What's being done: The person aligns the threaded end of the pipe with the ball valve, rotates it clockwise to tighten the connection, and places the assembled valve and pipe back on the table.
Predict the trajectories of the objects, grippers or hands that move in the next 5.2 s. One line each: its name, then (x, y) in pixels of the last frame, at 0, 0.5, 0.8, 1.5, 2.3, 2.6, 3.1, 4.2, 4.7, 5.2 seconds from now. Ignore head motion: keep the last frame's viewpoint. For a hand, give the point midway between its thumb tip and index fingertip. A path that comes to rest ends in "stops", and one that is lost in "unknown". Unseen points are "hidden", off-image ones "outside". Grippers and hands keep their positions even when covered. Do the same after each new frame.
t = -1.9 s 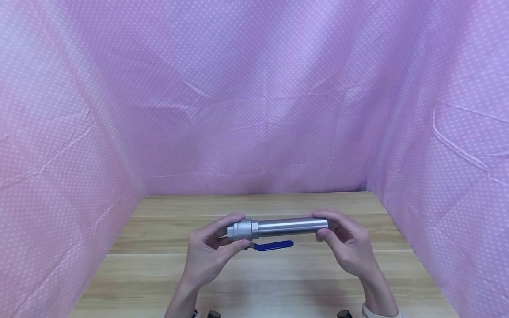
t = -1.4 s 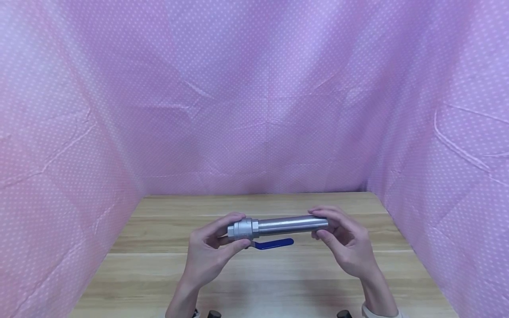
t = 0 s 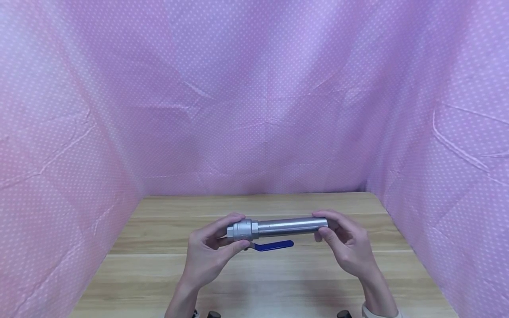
steel ball valve with blue handle: (243, 231) (242, 230) (243, 231) (244, 232) (246, 226) (247, 226) (249, 226) (250, 233) (250, 241) (250, 243)
steel threaded pipe: (293, 226) (292, 226) (293, 227) (293, 228) (291, 220) (290, 220) (290, 220) (284, 231) (282, 239) (281, 239)
left hand: (242, 235) (242, 235) (242, 236) (243, 237) (245, 228) (247, 228) (248, 229) (249, 235) (248, 244) (250, 246)
right hand: (316, 225) (314, 229) (314, 228) (314, 227) (311, 222) (310, 221) (308, 220) (300, 233) (298, 243) (296, 242)

